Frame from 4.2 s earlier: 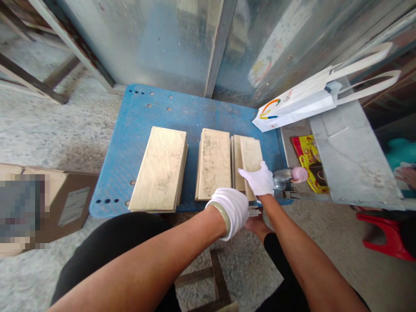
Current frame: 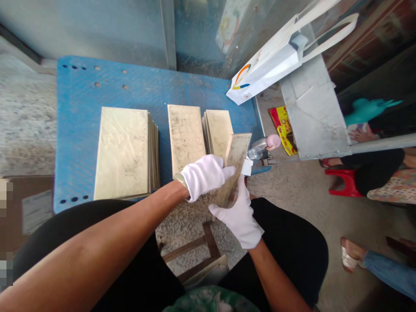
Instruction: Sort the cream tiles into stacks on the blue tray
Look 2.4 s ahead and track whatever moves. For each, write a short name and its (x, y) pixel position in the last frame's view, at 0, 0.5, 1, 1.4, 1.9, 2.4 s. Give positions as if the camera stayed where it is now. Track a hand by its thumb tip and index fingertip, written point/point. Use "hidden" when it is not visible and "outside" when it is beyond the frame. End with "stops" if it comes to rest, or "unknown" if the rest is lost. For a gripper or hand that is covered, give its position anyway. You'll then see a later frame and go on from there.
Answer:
cream tile with dark smudges: (233, 168) (235, 160) (226, 140) (220, 135) stops
right hand: (213, 204)/(242, 176) (218, 184)/(245, 162) (218, 156)/(240, 141) (212, 148)/(234, 136) (221, 143)/(234, 137) (223, 192)/(248, 180)

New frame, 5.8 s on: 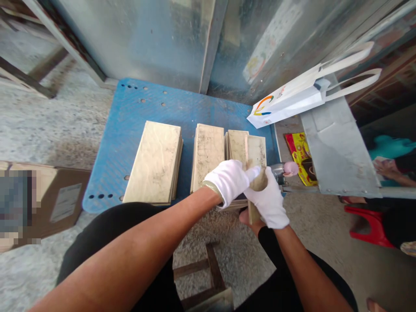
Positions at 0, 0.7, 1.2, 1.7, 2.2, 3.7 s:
cream tile with dark speckles: (257, 172) (240, 154) (238, 153) (238, 153) (238, 152) (244, 157)
left hand: (252, 180)/(255, 172) (241, 207)/(243, 199) (238, 215)/(240, 207) (233, 223)/(236, 214) (233, 219)/(235, 214) (236, 204)/(226, 198)
right hand: (242, 185)/(267, 168) (232, 161)/(253, 152) (234, 157)/(252, 152) (229, 167)/(257, 152) (228, 168)/(255, 152) (230, 205)/(252, 194)

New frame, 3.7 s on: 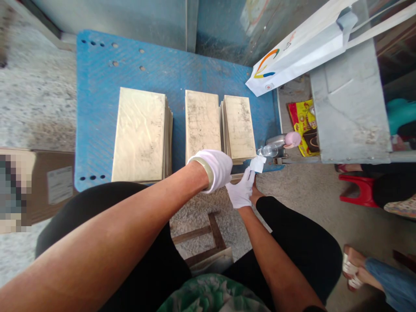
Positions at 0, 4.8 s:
plain cream tile: (235, 178) (238, 124)
right hand: (227, 179)/(250, 168) (239, 170)/(259, 163)

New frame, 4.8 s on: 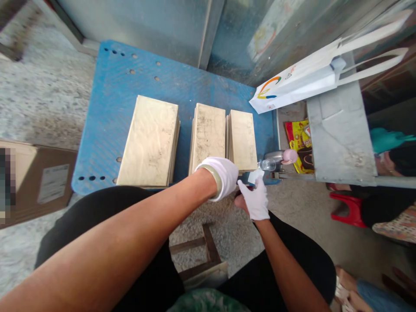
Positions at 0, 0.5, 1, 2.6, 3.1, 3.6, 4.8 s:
cream tile: hidden (236, 186) (236, 188) (283, 210) (277, 188) (270, 181) (244, 137)
left hand: (236, 187)/(228, 183) (236, 184)/(226, 178) (234, 187)/(226, 182) (267, 219)/(255, 213) (275, 196)/(261, 194) unknown
right hand: (240, 181)/(258, 176) (222, 188)/(249, 179) (225, 189)/(244, 181) (276, 210)/(312, 202) (279, 203)/(307, 188) (248, 196)/(280, 176) (231, 142)/(255, 135)

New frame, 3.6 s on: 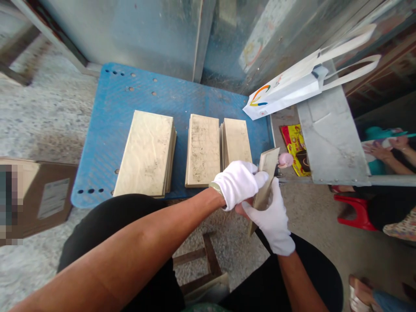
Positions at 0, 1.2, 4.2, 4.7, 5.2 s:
cream tile: (264, 186) (238, 143) (233, 125) (233, 125) hidden
cream tile: hidden hidden (239, 168) (238, 167) (244, 145)
right hand: (244, 203)/(275, 181) (226, 149)/(249, 141) (222, 190)/(256, 161) (223, 183)/(254, 158) (231, 151)/(256, 137)

